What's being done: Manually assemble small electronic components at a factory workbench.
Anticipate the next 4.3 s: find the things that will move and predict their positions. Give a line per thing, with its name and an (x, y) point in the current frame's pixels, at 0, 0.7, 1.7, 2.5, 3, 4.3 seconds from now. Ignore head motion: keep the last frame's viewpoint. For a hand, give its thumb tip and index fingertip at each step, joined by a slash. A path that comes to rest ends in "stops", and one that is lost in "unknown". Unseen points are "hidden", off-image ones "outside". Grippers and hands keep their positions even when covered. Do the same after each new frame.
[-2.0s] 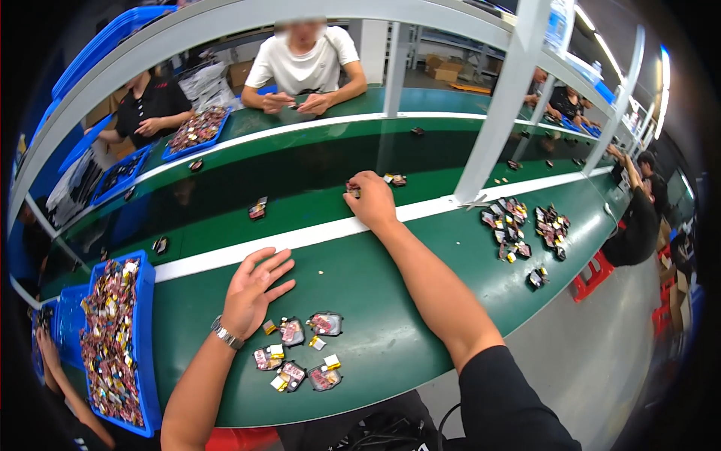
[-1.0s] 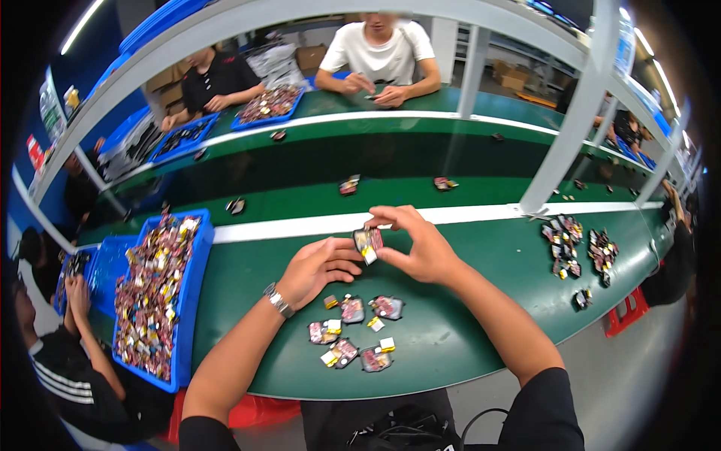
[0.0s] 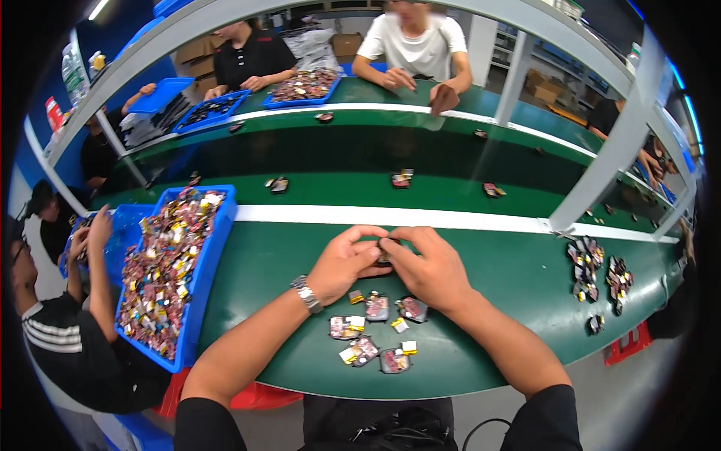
black-cased circuit module with battery: (382, 255) (387, 256) (394, 253) stops
right hand: (398, 259)/(391, 244) (399, 265)/(395, 255) (397, 263)/(395, 258) (393, 265)/(387, 253) (390, 263)/(389, 249) (398, 252)/(399, 244)

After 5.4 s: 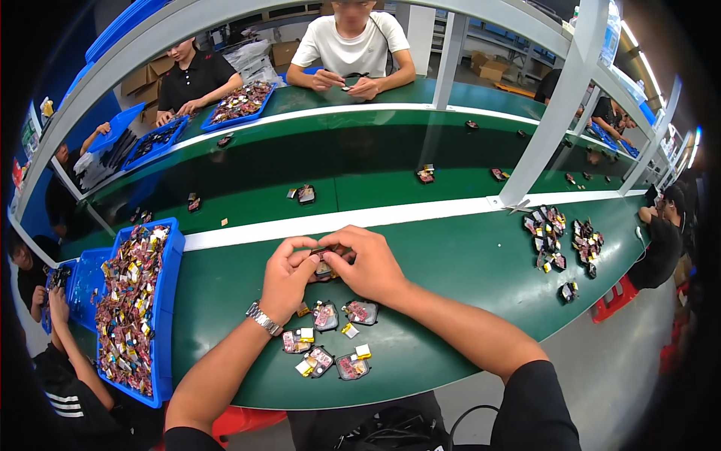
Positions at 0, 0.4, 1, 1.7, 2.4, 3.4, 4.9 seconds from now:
black-cased circuit module with battery: (324, 264) (375, 181) (453, 179) stops
black-cased circuit module with battery: (425, 175) (425, 175) (397, 171) (322, 264) (323, 262) (325, 262) (317, 265)
left hand: (317, 257)/(315, 244) (310, 256)/(311, 240) (299, 246)/(307, 237) (319, 260)/(329, 243) (319, 264)/(324, 244) (314, 265)/(321, 246) (311, 258)/(316, 243)
right hand: (330, 255)/(325, 244) (381, 179)/(384, 174) (395, 184)/(412, 156) (339, 271)/(329, 258) (338, 272)/(335, 266) (332, 269)/(330, 263) (329, 264)/(325, 255)

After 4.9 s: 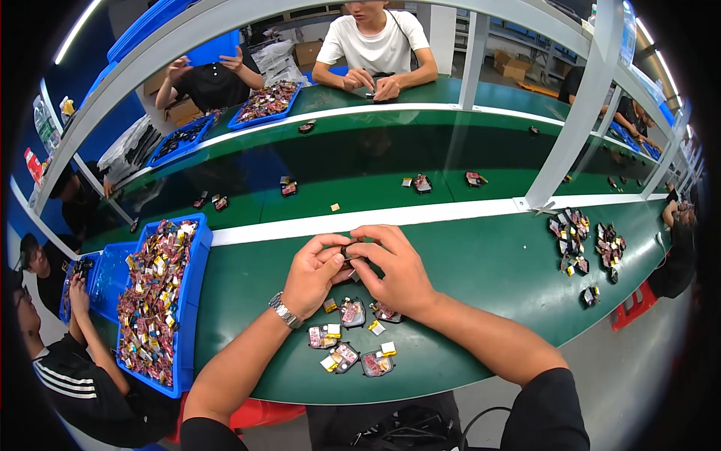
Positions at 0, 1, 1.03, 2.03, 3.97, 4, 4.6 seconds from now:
black-cased circuit module with battery: (348, 262) (348, 258) (349, 258) (444, 179) stops
black-cased circuit module with battery: (421, 183) (421, 183) (421, 183) (445, 181) (354, 265) stops
left hand: (340, 255)/(346, 241) (345, 256)/(348, 244) (344, 256)/(348, 244) (333, 247)/(339, 228) (353, 272)/(363, 248) (354, 273)/(364, 248) (352, 266)/(361, 249)
right hand: (359, 262)/(355, 253) (363, 262)/(356, 252) (363, 262)/(355, 252) (432, 183)/(447, 165) (369, 271)/(368, 266) (369, 270)/(368, 265) (363, 272)/(361, 265)

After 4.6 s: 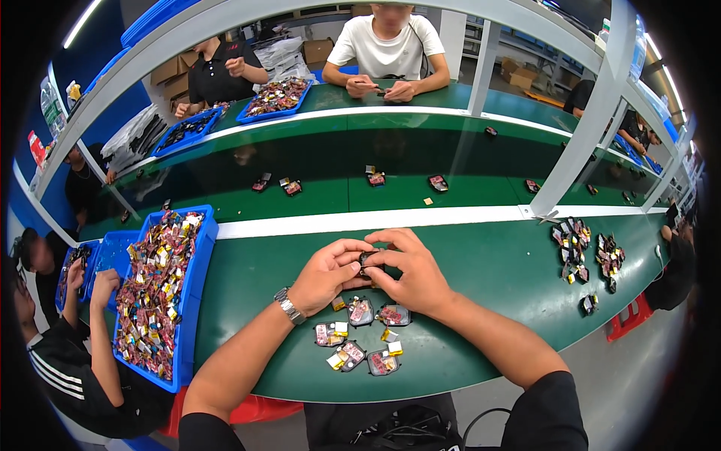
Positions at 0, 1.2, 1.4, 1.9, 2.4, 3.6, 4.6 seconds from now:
black-cased circuit module with battery: (367, 263) (370, 257) (368, 254) (363, 257) (363, 259) (444, 188) (444, 188)
black-cased circuit module with battery: (375, 177) (375, 177) (375, 177) (375, 177) (375, 177) (434, 173) (356, 263)
left hand: (361, 265)/(370, 248) (356, 259)/(364, 245) (355, 258)/(363, 244) (355, 255)/(363, 243) (357, 256)/(365, 245) (348, 248)/(353, 237) (355, 251)/(368, 241)
right hand: (373, 271)/(371, 264) (372, 271)/(366, 261) (371, 268)/(365, 259) (372, 266)/(369, 256) (373, 263)/(371, 254) (430, 178)/(446, 169) (380, 272)/(358, 244)

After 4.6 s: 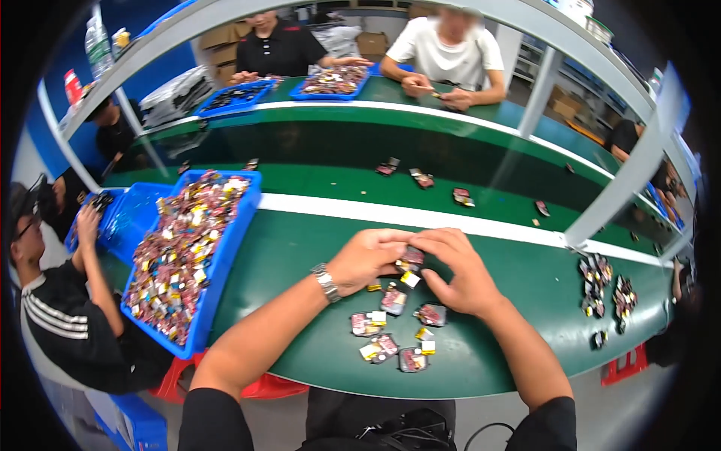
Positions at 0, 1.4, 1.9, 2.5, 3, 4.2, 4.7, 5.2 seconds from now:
black-cased circuit module with battery: (410, 259) (443, 257) (455, 259) (454, 257) (466, 257) (465, 250) (432, 179) (511, 196)
black-cased circuit module with battery: (422, 179) (422, 179) (422, 179) (422, 179) (422, 179) (422, 179) (422, 179) (502, 196)
left hand: (408, 248)/(419, 240) (411, 265)/(419, 243) (407, 260)/(418, 245) (407, 254)/(416, 243) (403, 252)/(410, 241) (402, 252)/(408, 238) (380, 224)/(377, 202) (386, 232)/(390, 218)
right hand: (428, 273)/(416, 241) (421, 268)/(420, 262) (420, 270)/(420, 263) (416, 269)/(412, 258) (414, 274)/(411, 255) (413, 262)/(417, 252) (403, 187)/(408, 179) (494, 198)/(510, 188)

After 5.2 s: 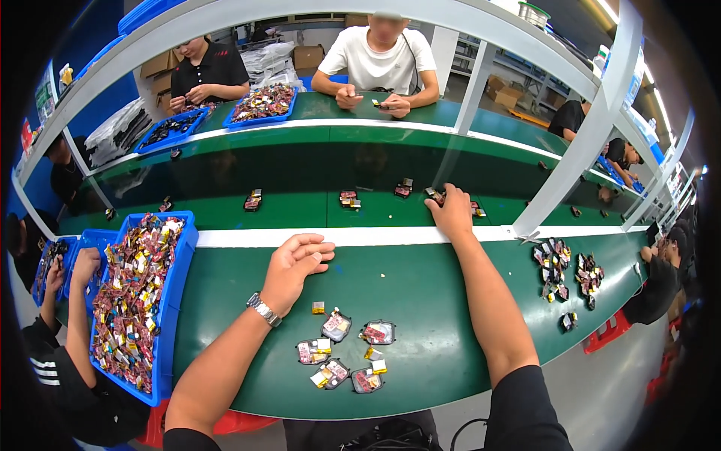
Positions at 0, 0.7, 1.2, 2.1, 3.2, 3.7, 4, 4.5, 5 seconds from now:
black-cased circuit module with battery: (437, 197) (356, 300) (350, 287) (366, 286) (394, 279) (393, 281) (406, 283) (408, 278) (413, 284)
left hand: (318, 254)/(321, 239) (342, 273)/(355, 266) (342, 277)/(352, 261) (343, 283)/(350, 258) (335, 273)/(341, 257) (330, 274)/(336, 264) (328, 276)/(334, 264) (325, 271)/(332, 259) (334, 270)/(340, 256)
right hand: (432, 199)/(447, 186) (367, 301)/(349, 257) (361, 288)/(364, 281) (355, 284)/(355, 279) (351, 284)/(346, 274) (346, 287)/(340, 275) (348, 287)/(341, 275) (346, 288)/(340, 276) (356, 276)/(357, 268)

